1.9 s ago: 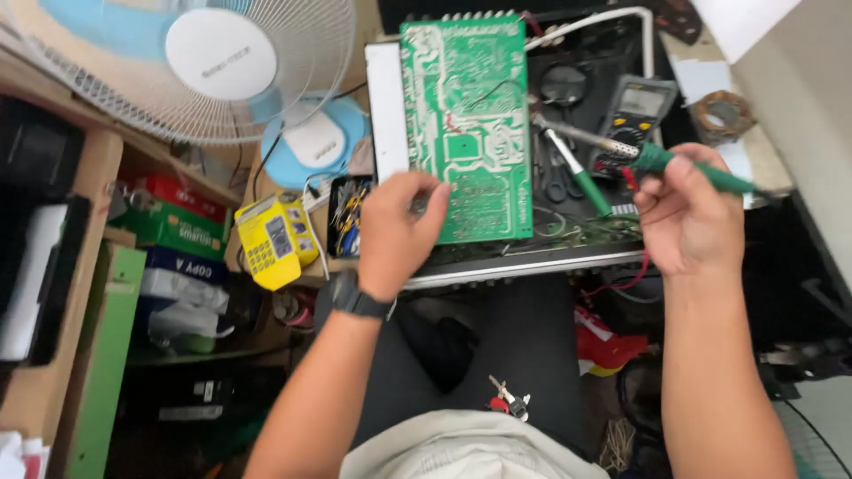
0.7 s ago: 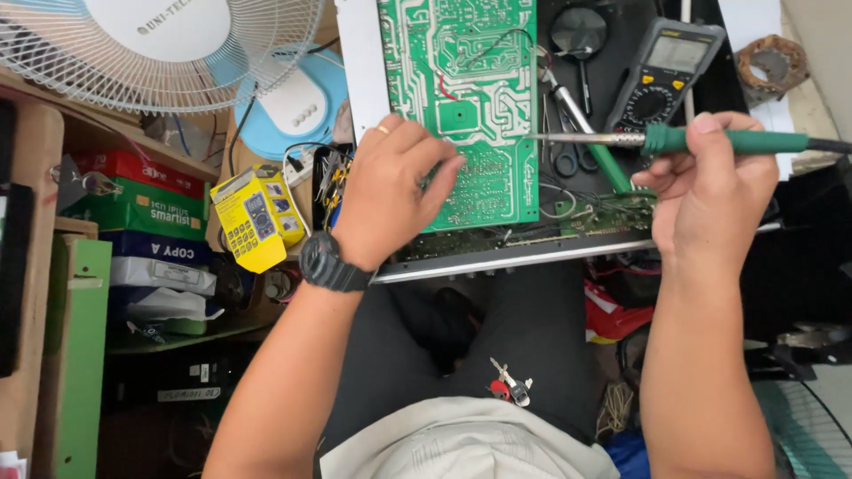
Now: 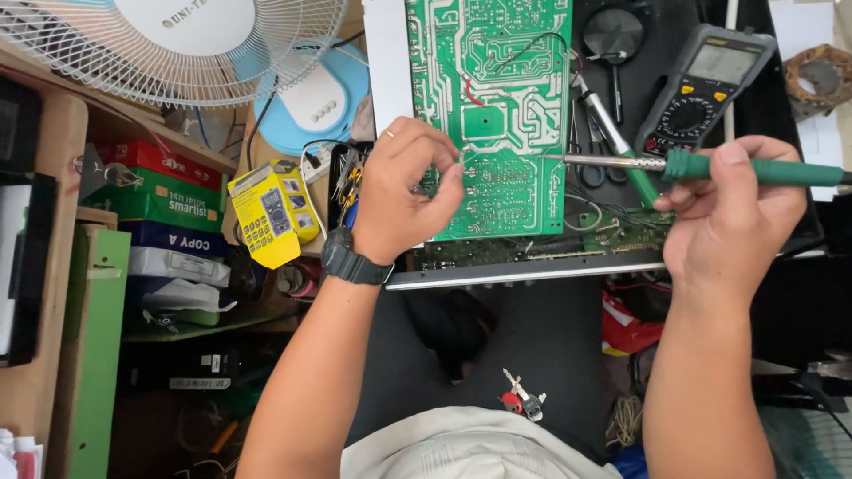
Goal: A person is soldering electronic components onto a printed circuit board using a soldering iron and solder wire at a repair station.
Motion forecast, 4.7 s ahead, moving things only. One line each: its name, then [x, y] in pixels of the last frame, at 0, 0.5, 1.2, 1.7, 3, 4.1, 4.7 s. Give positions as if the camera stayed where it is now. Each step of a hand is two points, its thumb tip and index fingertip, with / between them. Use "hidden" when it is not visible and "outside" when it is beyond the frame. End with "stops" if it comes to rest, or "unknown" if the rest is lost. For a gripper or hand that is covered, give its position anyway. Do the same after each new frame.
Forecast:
green-handled soldering iron: [679, 165] [677, 166] [675, 166] [670, 166] [646, 170] [636, 181] [628, 183]
small coil of solder wire: [461, 158] [465, 153] [463, 144] [481, 157] [482, 177] [481, 189] [473, 186]
left hand: [457, 165]/[448, 177] [460, 158]/[453, 170] [455, 148]/[455, 150] [478, 165]/[473, 156] [481, 176]/[464, 183] [495, 188]/[481, 185] [480, 179]/[466, 183]
right hand: [729, 149]/[731, 155] [727, 149]/[728, 154] [724, 148]/[726, 153] [719, 147]/[723, 151] [688, 149]/[692, 157] [671, 159]/[679, 162] [664, 160]/[670, 164]

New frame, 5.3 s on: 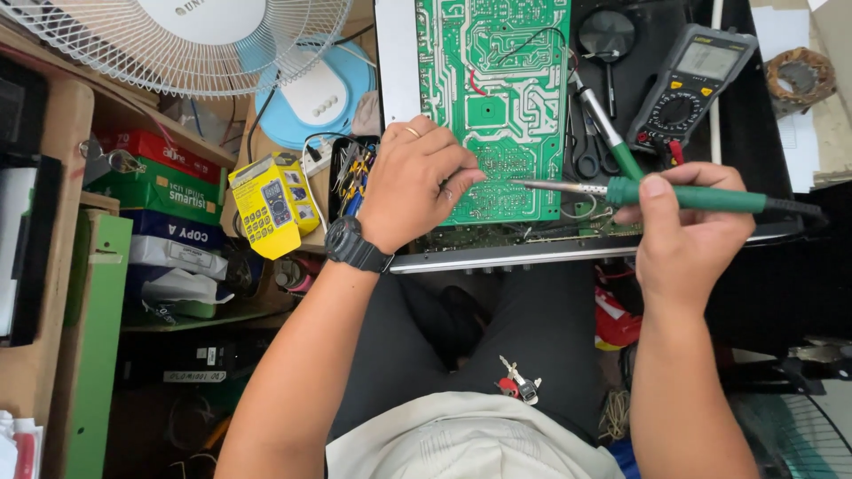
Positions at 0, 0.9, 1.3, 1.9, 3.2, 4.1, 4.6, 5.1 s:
green-handled soldering iron: [620, 192] [608, 192] [606, 189] [605, 190] [600, 191] [601, 190] [602, 191] [612, 188]
right hand: [654, 177]/[667, 182] [640, 176]/[655, 186] [635, 175]/[649, 185] [636, 175]/[648, 185] [630, 175]/[644, 184] [629, 176]/[645, 184] [628, 175]/[643, 184] [645, 173]/[656, 182]

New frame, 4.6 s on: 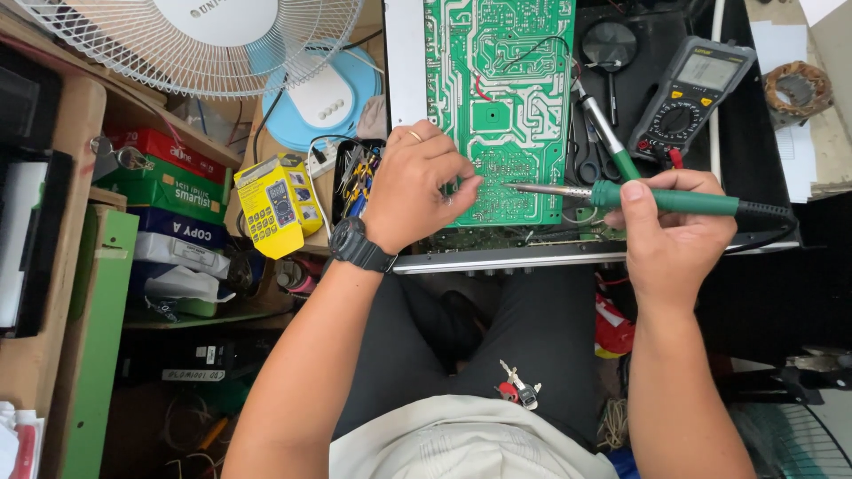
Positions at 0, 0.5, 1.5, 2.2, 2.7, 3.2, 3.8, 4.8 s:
green-handled soldering iron: [604, 196] [614, 192] [605, 192] [614, 192] [620, 192] [606, 175] [584, 181] [576, 179]
small coil of solder wire: [470, 181] [467, 181] [468, 190] [465, 158] [455, 149] [445, 191] [453, 194] [455, 196]
left hand: [477, 176]/[464, 183] [475, 176]/[463, 184] [474, 188]/[462, 195] [463, 157]/[451, 166] [453, 154]/[448, 156] [441, 190]/[439, 189] [448, 193]/[447, 202] [449, 193]/[448, 204]
right hand: [630, 180]/[645, 189] [647, 179]/[658, 188] [634, 177]/[646, 185] [646, 177]/[656, 186] [657, 177]/[665, 181] [642, 157]/[649, 160] [614, 162]/[626, 168] [605, 161]/[617, 168]

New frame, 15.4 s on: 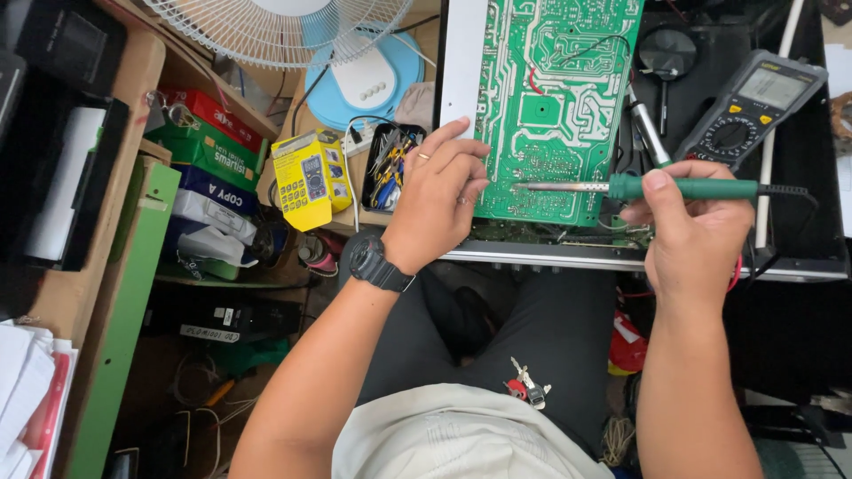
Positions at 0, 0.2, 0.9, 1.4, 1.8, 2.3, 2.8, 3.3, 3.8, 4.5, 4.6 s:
green-handled soldering iron: [620, 188] [619, 189] [616, 190] [618, 194] [619, 194] [620, 194] [626, 192] [628, 191] [685, 145] [673, 136] [670, 139]
small coil of solder wire: [486, 181] [485, 180] [474, 171] [405, 211] [427, 221] [437, 194] [440, 199] [439, 201] [430, 199] [435, 204] [437, 206]
left hand: [477, 177]/[477, 185] [472, 177]/[478, 186] [466, 169]/[468, 172] [399, 205]/[401, 202] [433, 224]/[433, 204] [446, 191]/[449, 196] [452, 192]/[456, 194] [452, 191]/[456, 191] [452, 185]/[450, 186] [452, 191]/[452, 199] [454, 192]/[453, 200]
right hand: [656, 171]/[663, 178] [653, 173]/[660, 179] [650, 172]/[655, 183] [653, 177]/[659, 185] [652, 175]/[659, 185] [656, 174]/[664, 183] [664, 176]/[666, 183] [665, 176]/[667, 184] [725, 150]/[730, 150] [701, 138]/[705, 147] [698, 140]/[700, 149]

